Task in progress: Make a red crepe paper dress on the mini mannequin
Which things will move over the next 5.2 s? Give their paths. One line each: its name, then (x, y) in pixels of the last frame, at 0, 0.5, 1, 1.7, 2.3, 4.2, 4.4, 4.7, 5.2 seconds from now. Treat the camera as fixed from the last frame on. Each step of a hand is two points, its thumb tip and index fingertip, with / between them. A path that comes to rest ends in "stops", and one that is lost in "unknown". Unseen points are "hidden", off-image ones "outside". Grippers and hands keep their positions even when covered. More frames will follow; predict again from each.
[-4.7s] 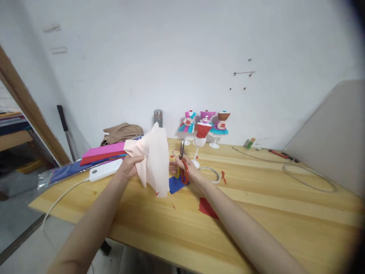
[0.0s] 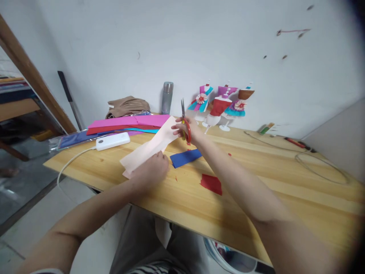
pale pink crepe paper sheet: (151, 147) (154, 154) (154, 151) (182, 155) (183, 160) (178, 155) (163, 152) (161, 159) (161, 163)
red and yellow handled scissors: (185, 126) (196, 143) (195, 143) (197, 141) (202, 144) (211, 148) (214, 154) (197, 142) (212, 138)
left hand: (164, 168)/(165, 167) (169, 138)/(164, 132) (168, 122)/(167, 122) (174, 156)/(173, 153) (167, 164)/(167, 161) unknown
right hand: (174, 125)/(178, 120) (186, 143)/(191, 138) (182, 140)/(188, 140) (188, 148)/(190, 141) (197, 150)/(195, 144) (197, 154)/(187, 144) (203, 167)/(188, 154) (193, 144)/(185, 139) (204, 139)/(197, 133)

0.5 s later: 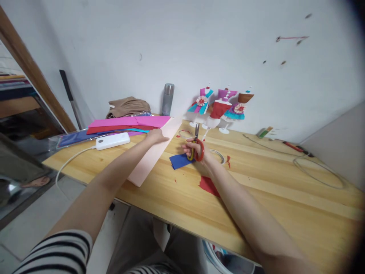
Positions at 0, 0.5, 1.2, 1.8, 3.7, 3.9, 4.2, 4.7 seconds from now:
pale pink crepe paper sheet: (153, 155) (153, 152) (181, 157) (182, 162) (177, 156) (162, 153) (160, 160) (160, 164)
red and yellow handled scissors: (196, 145) (194, 145) (196, 143) (201, 146) (209, 150) (213, 156) (196, 144) (211, 140)
left hand: (169, 139)/(163, 134) (168, 123)/(167, 123) (173, 157)/(172, 154) (166, 165)/(166, 162) unknown
right hand: (185, 144)/(190, 140) (182, 142)/(188, 141) (187, 150)/(189, 143) (196, 152)/(194, 146) (196, 156)/(186, 145) (201, 169)/(187, 156) (192, 145)/(184, 141) (203, 141)/(196, 135)

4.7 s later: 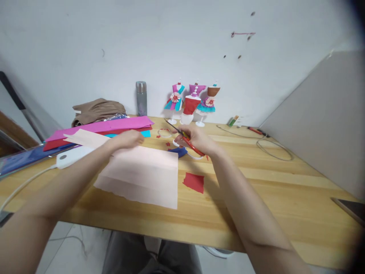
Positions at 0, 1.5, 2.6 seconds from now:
pale pink crepe paper sheet: (140, 171) (145, 178) (146, 180)
red and yellow handled scissors: (185, 139) (207, 144) (217, 151)
left hand: (133, 142)/(136, 142) (167, 154)/(165, 158) (167, 153)/(164, 158)
right hand: (178, 141)/(171, 135) (203, 144)/(204, 140) (217, 154)/(217, 150)

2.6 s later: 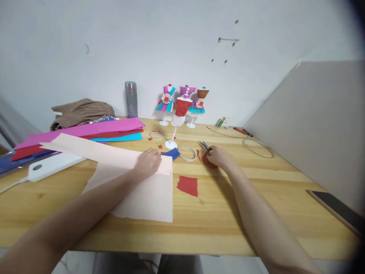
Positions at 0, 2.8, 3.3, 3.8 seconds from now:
pale pink crepe paper sheet: (137, 190) (120, 186) stops
red and yellow handled scissors: (208, 152) (206, 163) stops
mini mannequin in blue and brown dress: hidden (184, 171) (162, 191) (163, 192)
right hand: (208, 156)/(208, 151) (212, 175)/(216, 185) (207, 193)/(204, 199) (199, 177)/(200, 184)

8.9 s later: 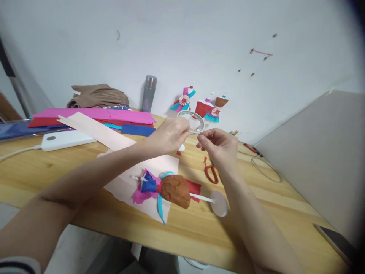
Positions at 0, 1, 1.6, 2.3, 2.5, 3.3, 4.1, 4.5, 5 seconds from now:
red and yellow handled scissors: (212, 171) (217, 172) (214, 171) (215, 164) (211, 167) (216, 174) (234, 155) (220, 166) (217, 163)
white tape roll: (190, 122) (180, 110) (188, 127) (192, 136) (195, 143) (197, 149) (189, 142) (194, 140) (198, 142)
left hand: (185, 132)/(182, 138) (166, 105)/(164, 108) (179, 122)/(178, 124) (187, 131)/(187, 134) (191, 138)/(192, 142) (194, 147)/(192, 150) (186, 140)/(188, 143) (189, 141)/(189, 142) (196, 144)/(191, 147)
right hand: (198, 136)/(201, 140) (207, 161)/(216, 164) (213, 173)/(218, 171) (213, 170)/(210, 159) (209, 170)/(206, 159) (216, 171)/(216, 169) (231, 157)/(220, 148) (230, 160)/(199, 168) (227, 152)/(194, 160)

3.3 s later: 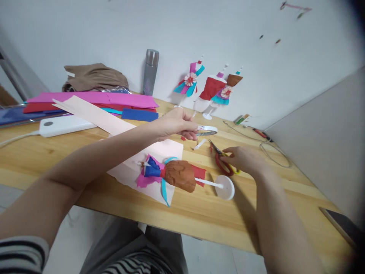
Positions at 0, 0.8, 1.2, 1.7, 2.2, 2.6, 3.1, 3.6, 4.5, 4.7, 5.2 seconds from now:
red and yellow handled scissors: (221, 158) (245, 138) (229, 150) (227, 147) (228, 143) (220, 147) (223, 150) (228, 163) (230, 170) (230, 170) hidden
white tape roll: (205, 131) (197, 124) (201, 122) (206, 123) (205, 121) (203, 121) (200, 122) (201, 129) (206, 142) stops
left hand: (201, 130)/(199, 133) (192, 123)/(194, 125) (195, 123)/(196, 124) (203, 126)/(198, 129) (199, 126)/(198, 129) (200, 124)/(196, 129) (193, 125)/(191, 129) (194, 129)/(193, 132) (197, 135)/(194, 137) (198, 141)/(196, 143) (199, 141)/(194, 145)
right hand: (222, 156)/(222, 154) (242, 140)/(228, 131) (243, 143)/(205, 152) (240, 134)/(200, 144) (246, 131)/(209, 146) (221, 138)/(207, 148) (217, 152)/(211, 149) (228, 159)/(225, 152) (214, 149)/(213, 148) (208, 146)/(208, 144) (203, 150)/(205, 151)

